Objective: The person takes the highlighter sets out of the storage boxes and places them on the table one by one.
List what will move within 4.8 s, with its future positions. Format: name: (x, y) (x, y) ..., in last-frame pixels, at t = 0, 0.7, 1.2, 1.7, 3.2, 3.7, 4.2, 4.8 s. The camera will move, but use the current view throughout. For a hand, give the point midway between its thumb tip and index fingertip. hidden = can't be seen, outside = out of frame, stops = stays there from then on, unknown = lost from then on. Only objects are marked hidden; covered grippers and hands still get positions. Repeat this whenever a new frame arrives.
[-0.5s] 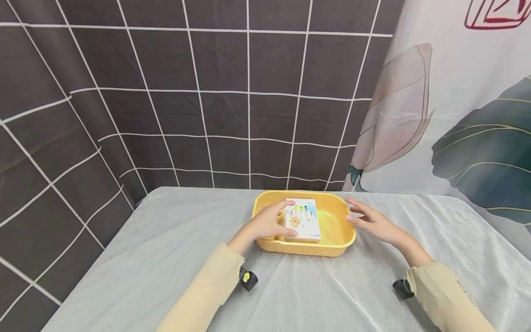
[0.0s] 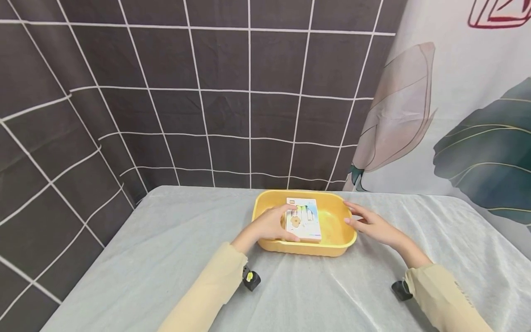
white highlighter box with orange cartoon: (303, 219) (303, 218) (302, 218) (301, 216) (290, 208) (283, 201) (273, 197) (255, 195)
left hand: (302, 224) (303, 228) (303, 229) (300, 227) (290, 216) (282, 210) (271, 205) (252, 203)

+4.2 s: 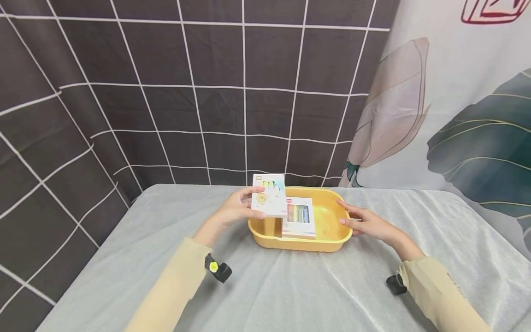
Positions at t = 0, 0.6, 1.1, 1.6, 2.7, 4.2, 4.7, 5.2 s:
white highlighter box with orange cartoon: (269, 195) (251, 192) (241, 193) (233, 195) (226, 200) (228, 210) stops
left hand: (268, 203) (248, 201) (238, 202) (229, 203) (224, 209) (226, 217) (224, 218) (222, 216)

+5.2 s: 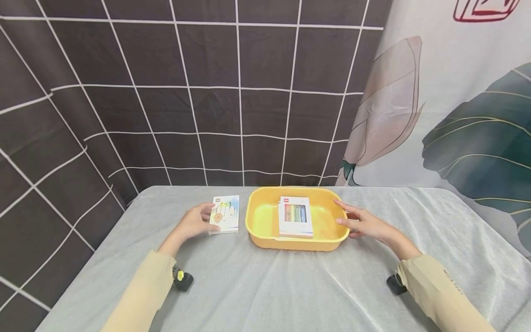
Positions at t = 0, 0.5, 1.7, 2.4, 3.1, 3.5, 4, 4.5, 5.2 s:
left hand: (218, 217) (219, 215) (226, 209) (235, 205) (242, 201) (248, 200) (257, 200) (262, 199) (270, 200)

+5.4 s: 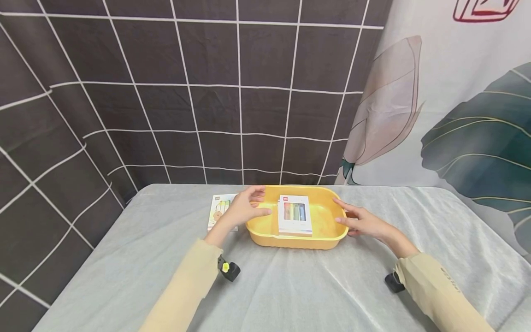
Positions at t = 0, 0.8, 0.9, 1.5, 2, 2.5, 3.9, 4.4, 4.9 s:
left hand: (272, 200) (281, 205) (281, 206) (287, 210) (290, 215) (292, 220) (291, 218) (291, 216) (292, 213)

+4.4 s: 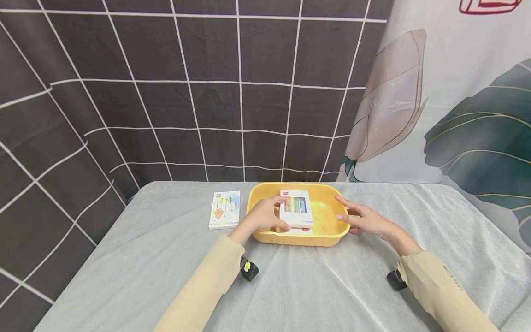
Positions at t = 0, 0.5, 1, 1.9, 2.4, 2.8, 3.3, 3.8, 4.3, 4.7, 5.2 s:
white highlighter box with rainbow window: (295, 207) (297, 207) (298, 205) (298, 204) (298, 204) (297, 202) (294, 199) (289, 194) (282, 193) (275, 193) (265, 192)
left hand: (292, 214) (294, 211) (293, 209) (296, 210) (296, 210) (294, 208) (291, 205) (286, 202) (279, 201) (272, 201) (262, 201)

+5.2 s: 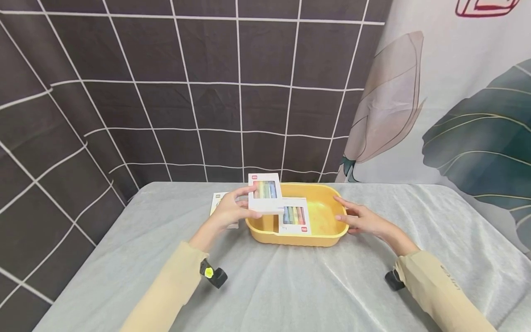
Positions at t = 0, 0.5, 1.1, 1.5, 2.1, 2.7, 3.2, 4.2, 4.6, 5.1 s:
white highlighter box with rainbow window: (265, 193) (257, 194) (247, 199) (242, 203) (231, 210) (225, 217) (223, 225) (221, 238) (220, 241) (220, 246)
left hand: (262, 201) (252, 203) (241, 208) (236, 212) (223, 221) (219, 227) (216, 234) (214, 247) (212, 250) (213, 254)

